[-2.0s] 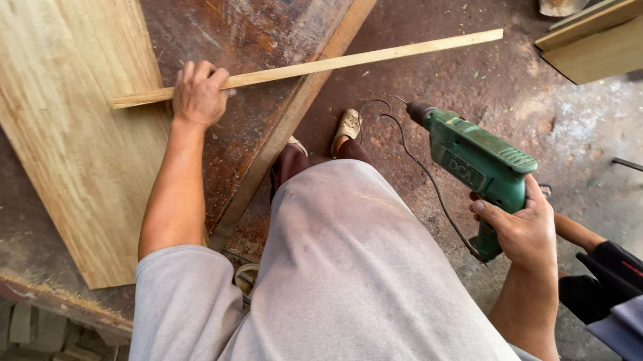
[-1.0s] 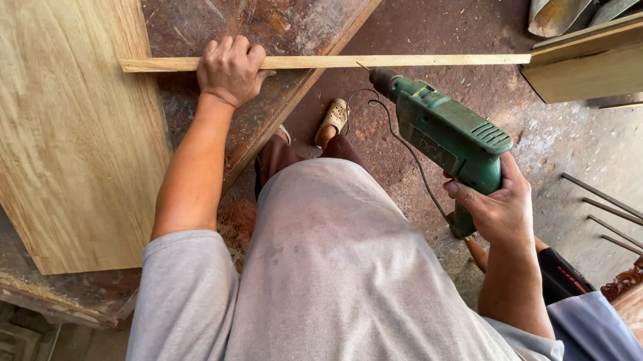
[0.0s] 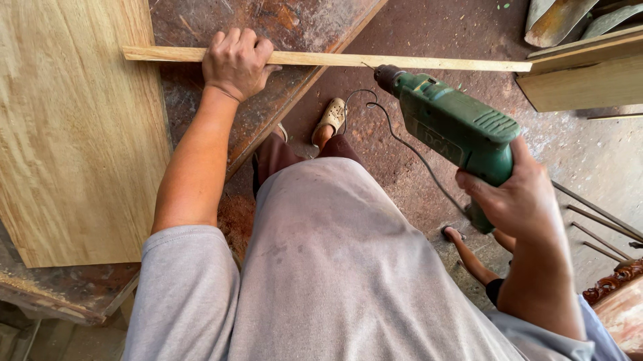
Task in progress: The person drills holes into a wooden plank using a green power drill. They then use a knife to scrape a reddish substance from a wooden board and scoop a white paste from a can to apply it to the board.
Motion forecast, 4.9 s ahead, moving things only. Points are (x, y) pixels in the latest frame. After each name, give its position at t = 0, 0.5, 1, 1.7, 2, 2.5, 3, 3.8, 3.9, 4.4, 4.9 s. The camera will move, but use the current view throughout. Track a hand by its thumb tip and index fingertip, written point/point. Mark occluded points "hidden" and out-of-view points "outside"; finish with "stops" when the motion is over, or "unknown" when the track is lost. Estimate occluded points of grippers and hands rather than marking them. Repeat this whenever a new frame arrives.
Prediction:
green power drill: (457, 125) (452, 97) (448, 91) (449, 86) (450, 84) (443, 87) (441, 87) (429, 83) (431, 80) (464, 87) (510, 172)
long narrow wooden strip: (330, 59) (335, 63) (330, 64) (329, 63) (327, 64) (326, 64) (327, 63) (330, 61) (332, 60) (346, 61) (340, 55)
left hand: (275, 63)/(257, 55) (277, 66)/(262, 59) (280, 69)/(262, 60) (282, 67)/(265, 60) (282, 67)/(267, 60) (283, 65)/(266, 61) (276, 57)/(269, 59) (281, 61)/(269, 56) (276, 55)/(270, 55) (265, 51)/(265, 57) (232, 58)/(218, 46)
right hand: (461, 176)/(487, 138) (469, 150)/(493, 95) (465, 142)/(490, 85) (465, 137)/(495, 84) (465, 137)/(492, 85) (459, 139)/(486, 90) (456, 135)/(481, 94) (445, 127)/(470, 83) (448, 123)/(473, 81) (497, 145)/(519, 86) (502, 228)/(527, 196)

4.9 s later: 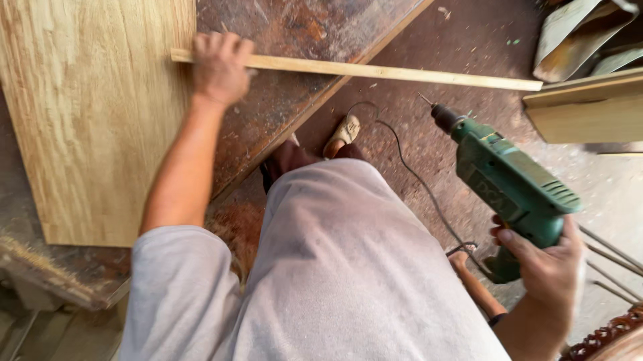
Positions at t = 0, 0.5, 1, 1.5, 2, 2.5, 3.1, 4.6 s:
green power drill: (510, 180) (486, 180) (437, 172) (379, 134) (343, 114) (336, 105) (323, 83) (285, 53)
long narrow wooden strip: (357, 70) (379, 60) (374, 60) (352, 62) (266, 83) (262, 81) (260, 82) (312, 84)
left hand: (258, 63)/(247, 51) (206, 73)/(197, 61) (212, 87)/(201, 72) (212, 92)/(194, 74) (219, 95)/(203, 82) (216, 93)/(204, 78) (216, 93)/(206, 81) (231, 98)/(213, 86)
right hand: (503, 231)/(525, 203) (480, 224)/(502, 194) (447, 223)/(464, 185) (401, 186)/(409, 145) (369, 162)/(372, 120) (364, 154)/(365, 111) (360, 126)/(349, 72) (337, 81)/(300, 26)

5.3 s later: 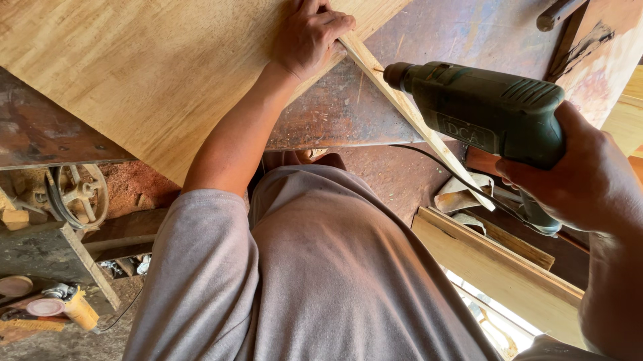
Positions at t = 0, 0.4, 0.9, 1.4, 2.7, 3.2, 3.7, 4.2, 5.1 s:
green power drill: (484, 108) (482, 106) (479, 101) (469, 105) (458, 99) (465, 95) (495, 91) (591, 197) (523, 267)
long narrow wooden strip: (417, 120) (416, 119) (418, 117) (417, 117) (418, 118) (423, 119) (434, 112) (413, 90) (315, 53)
left hand: (340, 39)/(353, 20) (337, 35)/(354, 20) (338, 34)/(354, 18) (344, 39)/(356, 19) (344, 38)/(355, 18) (337, 28)/(349, 24) (337, 30)/(345, 19) (286, 6)/outside (288, 54)/(300, 42)
right hand: (500, 169)/(524, 118) (498, 165)/(519, 113) (496, 158)/(517, 109) (480, 159)/(508, 111) (479, 149)/(501, 102) (489, 154)/(508, 94) (513, 158)/(547, 100) (564, 279)/(583, 252) (494, 296)/(506, 278)

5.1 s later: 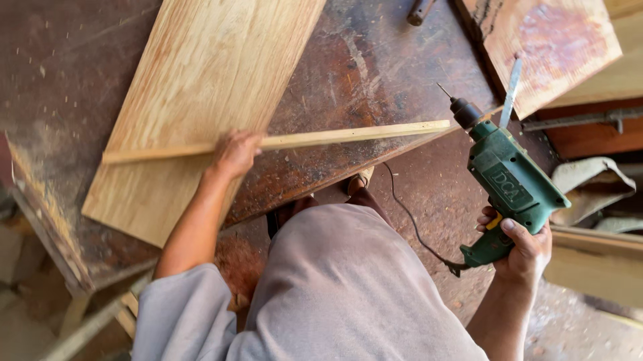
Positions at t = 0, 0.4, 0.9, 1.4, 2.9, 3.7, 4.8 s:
green power drill: (510, 180) (437, 131) (248, 279) outside outside hidden hidden
long narrow wooden strip: (281, 141) (262, 137) stops
left hand: (260, 150)/(264, 140) (291, 159)/(286, 148) (214, 279)/(222, 257) outside outside outside outside
right hand: (505, 222)/(511, 201) (457, 170)/(449, 144) (303, 281)/(262, 264) (229, 294)/(211, 275) (318, 276)/(321, 259) (390, 287)/(379, 271) unknown

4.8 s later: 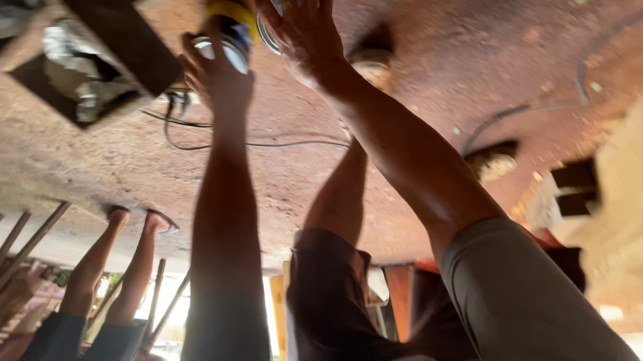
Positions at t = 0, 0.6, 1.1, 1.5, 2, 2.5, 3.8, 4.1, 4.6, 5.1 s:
yellow and black epoxy can: (225, 38) (287, 90) outside outside outside outside stops
blue and black epoxy can: hidden (531, 123) outside outside outside stops
knife with dark handle: outside outside outside outside (579, 70) (552, 51) (577, 58) (574, 54) (541, 83) (551, 88)
left hand: (247, 73)/(203, 19) (290, 112)/(264, 71) outside unknown

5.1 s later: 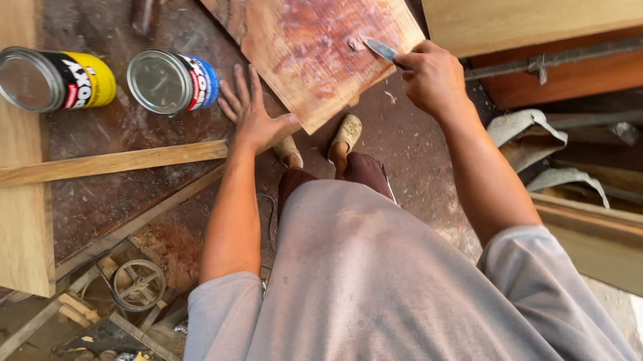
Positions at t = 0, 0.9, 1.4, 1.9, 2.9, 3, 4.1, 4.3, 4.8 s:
knife with dark handle: (388, 54) (407, 95) (410, 105) (434, 58) (400, 75) (405, 88) (398, 73) (395, 105) (391, 107)
left hand: (298, 121)/(251, 64) (305, 108)/(253, 52) (308, 100)/(255, 46) (308, 102)/(254, 49) (303, 100)/(250, 47) (305, 99)/(251, 46) (304, 95)/(252, 39) stops
right hand: (412, 71)/(397, 56) (392, 121)/(404, 101) (396, 121)/(403, 103) (413, 91)/(420, 68) (389, 105)/(394, 84) (395, 112)/(398, 93) (389, 106)/(388, 89) (386, 126)/(386, 108) (382, 127)/(382, 111)

